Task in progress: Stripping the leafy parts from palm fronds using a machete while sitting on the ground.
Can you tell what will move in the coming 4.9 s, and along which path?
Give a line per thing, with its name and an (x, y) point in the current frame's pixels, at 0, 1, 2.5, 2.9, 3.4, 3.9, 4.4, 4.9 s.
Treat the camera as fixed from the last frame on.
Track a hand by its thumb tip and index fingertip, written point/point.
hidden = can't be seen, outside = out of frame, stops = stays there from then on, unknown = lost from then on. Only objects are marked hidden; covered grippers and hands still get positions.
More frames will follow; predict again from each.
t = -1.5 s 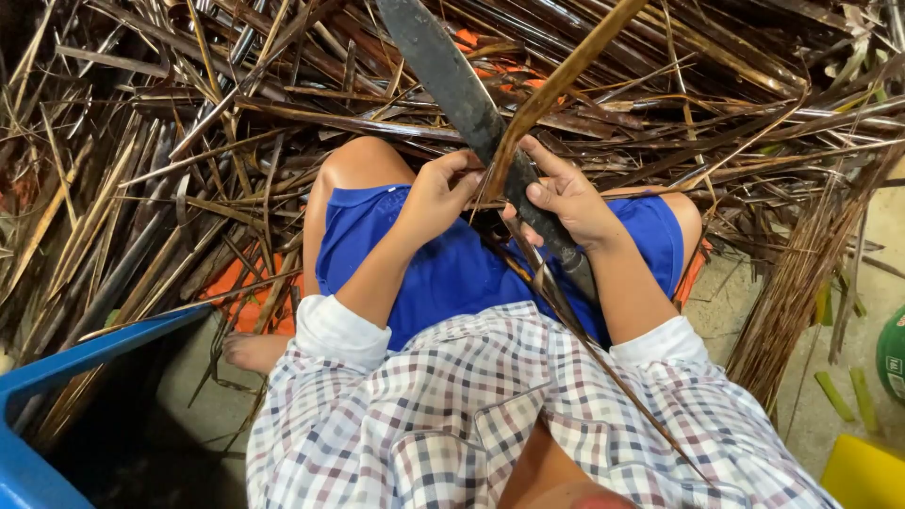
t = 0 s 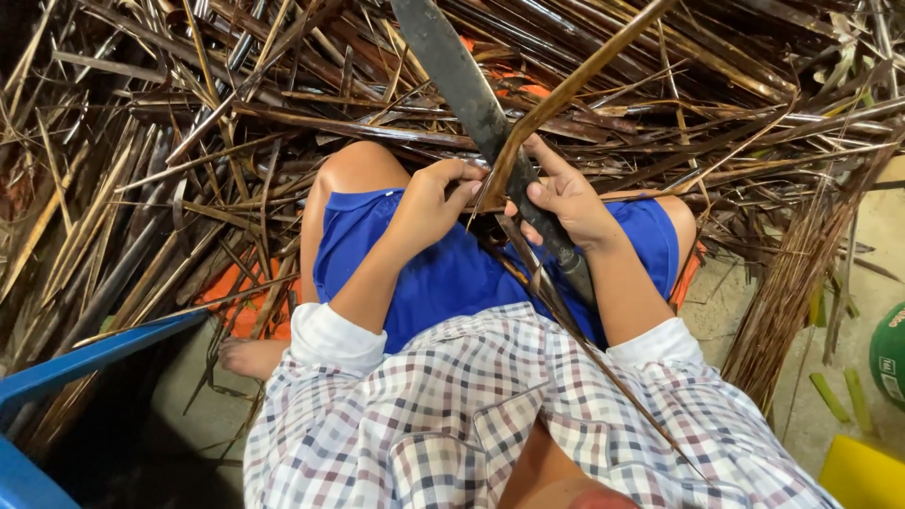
machete: (491, 134) (594, 119) (676, 128) (613, 134) (499, 142) (604, 128) (654, 137) (644, 131)
brown palm leaflet with thin midrib: (559, 96) (586, 121) (643, 123) (646, 120) (556, 130) (633, 97) (624, 102) (615, 107)
long torn palm leaf strip: hidden hidden (448, 231) (492, 210) (555, 187) (416, 280) (364, 267) (372, 71)
left hand: (482, 182)/(483, 175) (393, 225)/(402, 223) (206, 202)/(209, 189) (425, 161)/(439, 101) (512, 201)/(533, 167) (476, 325)/(493, 217) (467, 246)/(517, 247) (347, 75)/(381, 37)
right hand: (528, 191)/(526, 133) (597, 138)/(607, 98) (668, 133)/(679, 118) (613, 183)/(640, 100) (528, 203)/(532, 130) (607, 150)/(622, 101) (663, 139)/(663, 110) (651, 145)/(654, 110)

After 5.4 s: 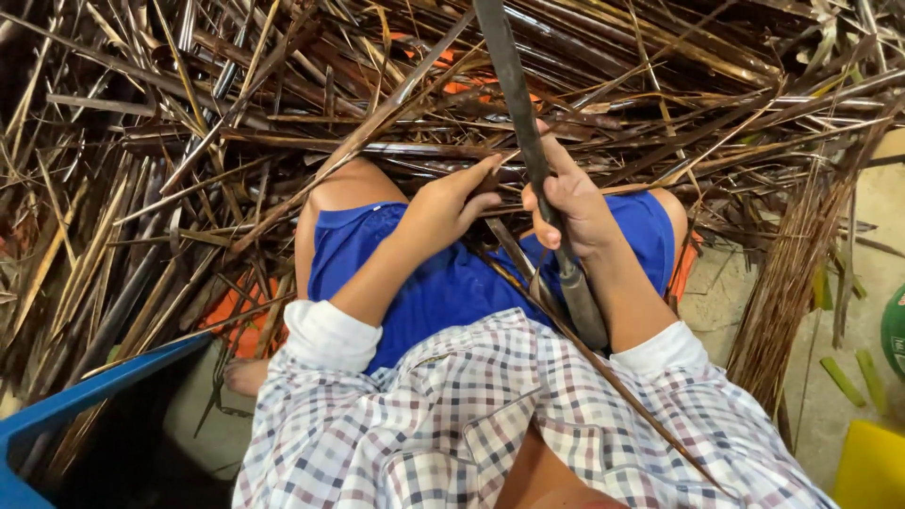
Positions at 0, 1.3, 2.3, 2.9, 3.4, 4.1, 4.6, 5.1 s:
machete: (527, 141) (463, 170) (472, 170) (470, 183) (475, 180) (506, 151) (449, 174) (466, 163)
brown palm leaflet with thin midrib: (580, 110) (604, 96) (618, 83) (607, 96) (608, 103) (591, 94) (558, 92) (565, 90)
left hand: (500, 202)/(499, 156) (477, 190)/(479, 184) (464, 191)/(475, 194) (471, 199)/(472, 200) (474, 200)/(480, 193) (453, 200)/(459, 185) stops
right hand: (546, 181)/(542, 125) (490, 216)/(490, 154) (497, 219)/(492, 162) (492, 224)/(486, 170) (496, 218)/(488, 170) (518, 189)/(522, 129) (484, 226)/(476, 165) (494, 213)/(494, 152)

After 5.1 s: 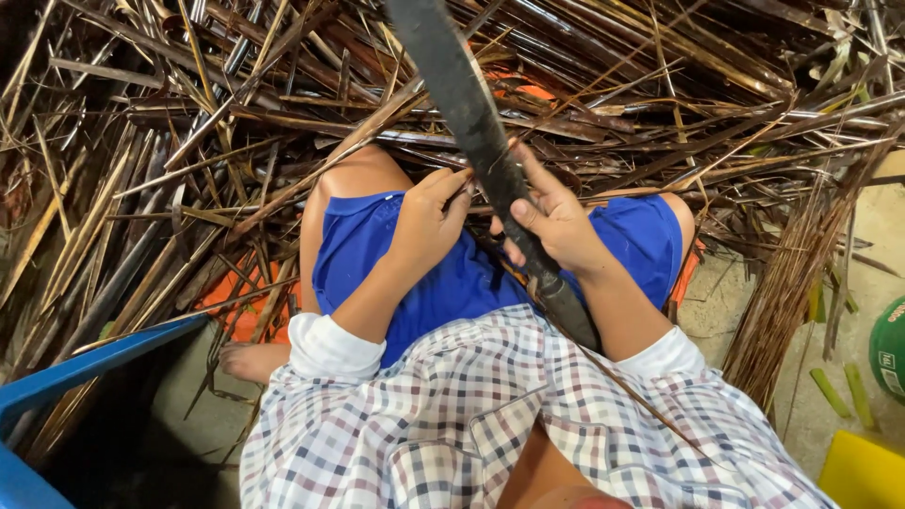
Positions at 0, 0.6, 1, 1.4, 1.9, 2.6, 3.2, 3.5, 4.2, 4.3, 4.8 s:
machete: (488, 153) (501, 152) (504, 153) (536, 145) (570, 143) (628, 142) (618, 145) (622, 138) (612, 138) stops
brown palm leaflet with thin midrib: (594, 85) (610, 85) (602, 91) (588, 110) (572, 137) (552, 160) (519, 168) (477, 175) (424, 182) (418, 180) hidden
left hand: (469, 188)/(476, 177) (473, 187)/(480, 170) (466, 187)/(474, 178) (458, 202)/(468, 196) (431, 223)/(443, 220) (381, 236)/(399, 235) (298, 245)/(321, 241) (231, 254)/(274, 244) (168, 245)/(209, 242) (179, 234)/(206, 238) (174, 246)/(164, 277)
right hand: (513, 205)/(516, 143) (521, 204)/(529, 142) (522, 203)/(527, 143) (547, 192)/(555, 132) (575, 177)/(586, 123) (631, 157)/(641, 117) (624, 154)/(628, 121) (625, 153)/(629, 121) (615, 152)/(620, 121) (612, 154)/(618, 122) (603, 156)/(625, 121)

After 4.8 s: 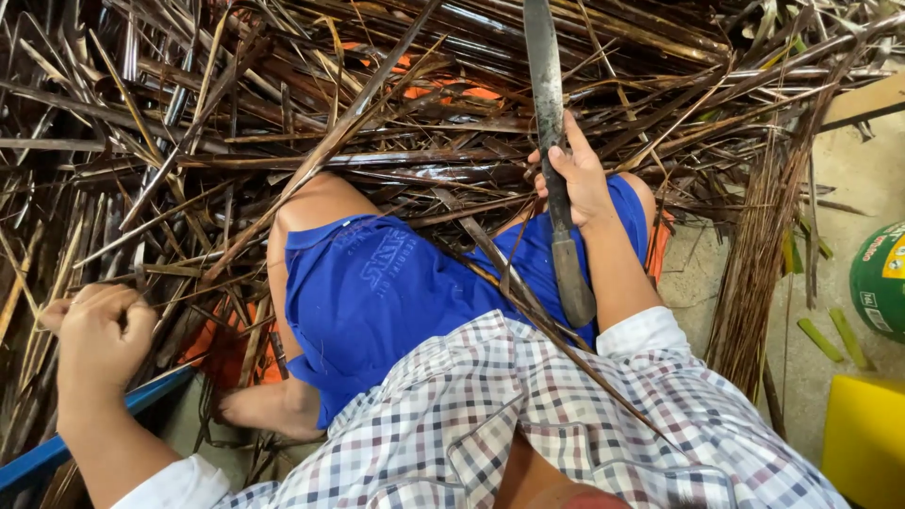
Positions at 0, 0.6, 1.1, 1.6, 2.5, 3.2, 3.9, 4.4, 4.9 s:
machete: (552, 134) (564, 131) (561, 130) (495, 145) (464, 145) (439, 160) (434, 157) (509, 124) (411, 181)
brown palm leaflet with thin midrib: hidden hidden hidden (413, 154) (409, 159) (406, 167) (408, 175) (412, 159) (377, 177)
left hand: (133, 310)/(126, 343) (100, 331)/(118, 356) (95, 202)/(105, 207) (410, 141)/(411, 130) (413, 152)/(420, 149) (405, 161)/(407, 163) (401, 173)/(410, 179) (380, 177)/(388, 183) (380, 176)/(389, 174)
right hand: (549, 149)/(567, 111) (560, 142)/(576, 106) (560, 137)/(548, 141) (502, 172)/(495, 139) (479, 179)/(474, 123) (466, 199)/(446, 173) (463, 197)/(448, 170) (517, 146)/(507, 112) (449, 224)/(427, 192)

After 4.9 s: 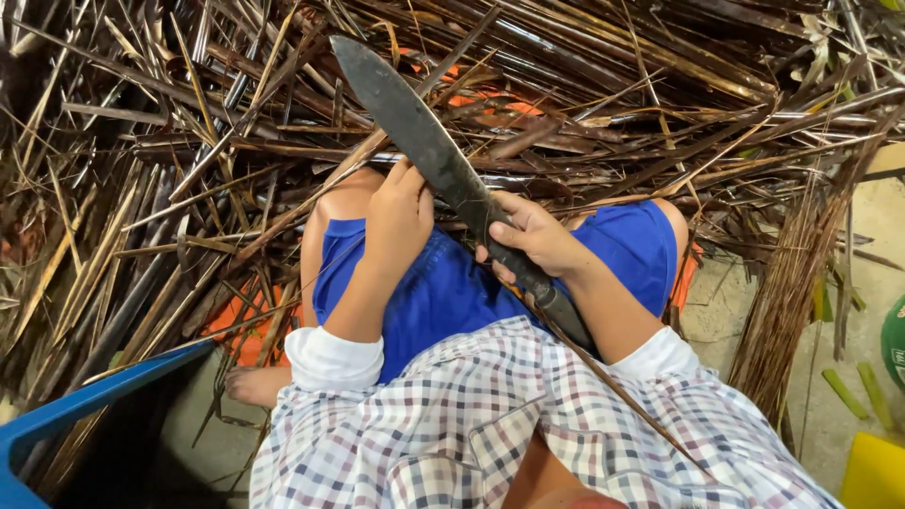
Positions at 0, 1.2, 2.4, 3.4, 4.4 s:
machete: (460, 184) (572, 149) (515, 222) stops
left hand: (428, 177)/(436, 175) (361, 169)/(356, 172) (453, 190)/(456, 185) (418, 165)/(407, 166) (466, 185)/(459, 195)
right hand: (490, 230)/(472, 197) (570, 164)/(566, 144) (589, 191)/(576, 180) (747, 288)/(755, 283) (612, 69)/(617, 69)

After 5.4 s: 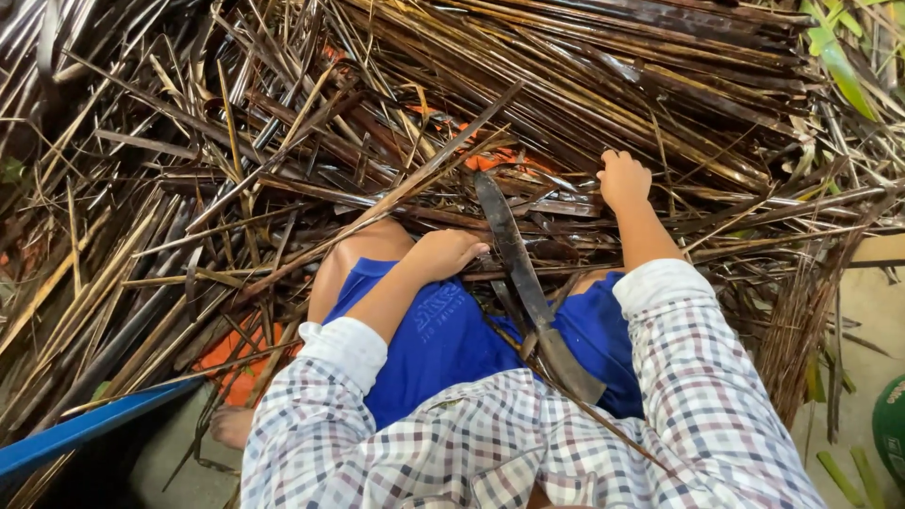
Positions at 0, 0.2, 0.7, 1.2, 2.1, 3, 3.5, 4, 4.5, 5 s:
machete: (523, 277) (523, 277) (523, 277) (523, 277) (523, 277) (523, 277) (527, 289) (536, 274) (528, 235) (494, 234)
dark brown palm leaflet: hidden hidden hidden (561, 132) (463, 80) (521, 146) (497, 132) (461, 116) (483, 187) (603, 160)
left hand: (487, 244)/(477, 256) (486, 244)/(476, 254) (487, 245)/(474, 256) (487, 245)/(477, 255) (490, 250)/(488, 252) (503, 229)/(515, 231) (483, 215)/(494, 215) (454, 203)/(468, 198) (490, 219)/(499, 223) (506, 240)/(516, 242)
right hand: (600, 173)/(606, 162) (598, 174)/(601, 164) (610, 160)/(615, 161) (609, 170)/(614, 162) (751, 45)/(776, 12) (559, 233)/(564, 223) (515, 262)/(522, 261) (530, 274)/(529, 270) (548, 289)/(539, 270) (514, 283)/(523, 226)

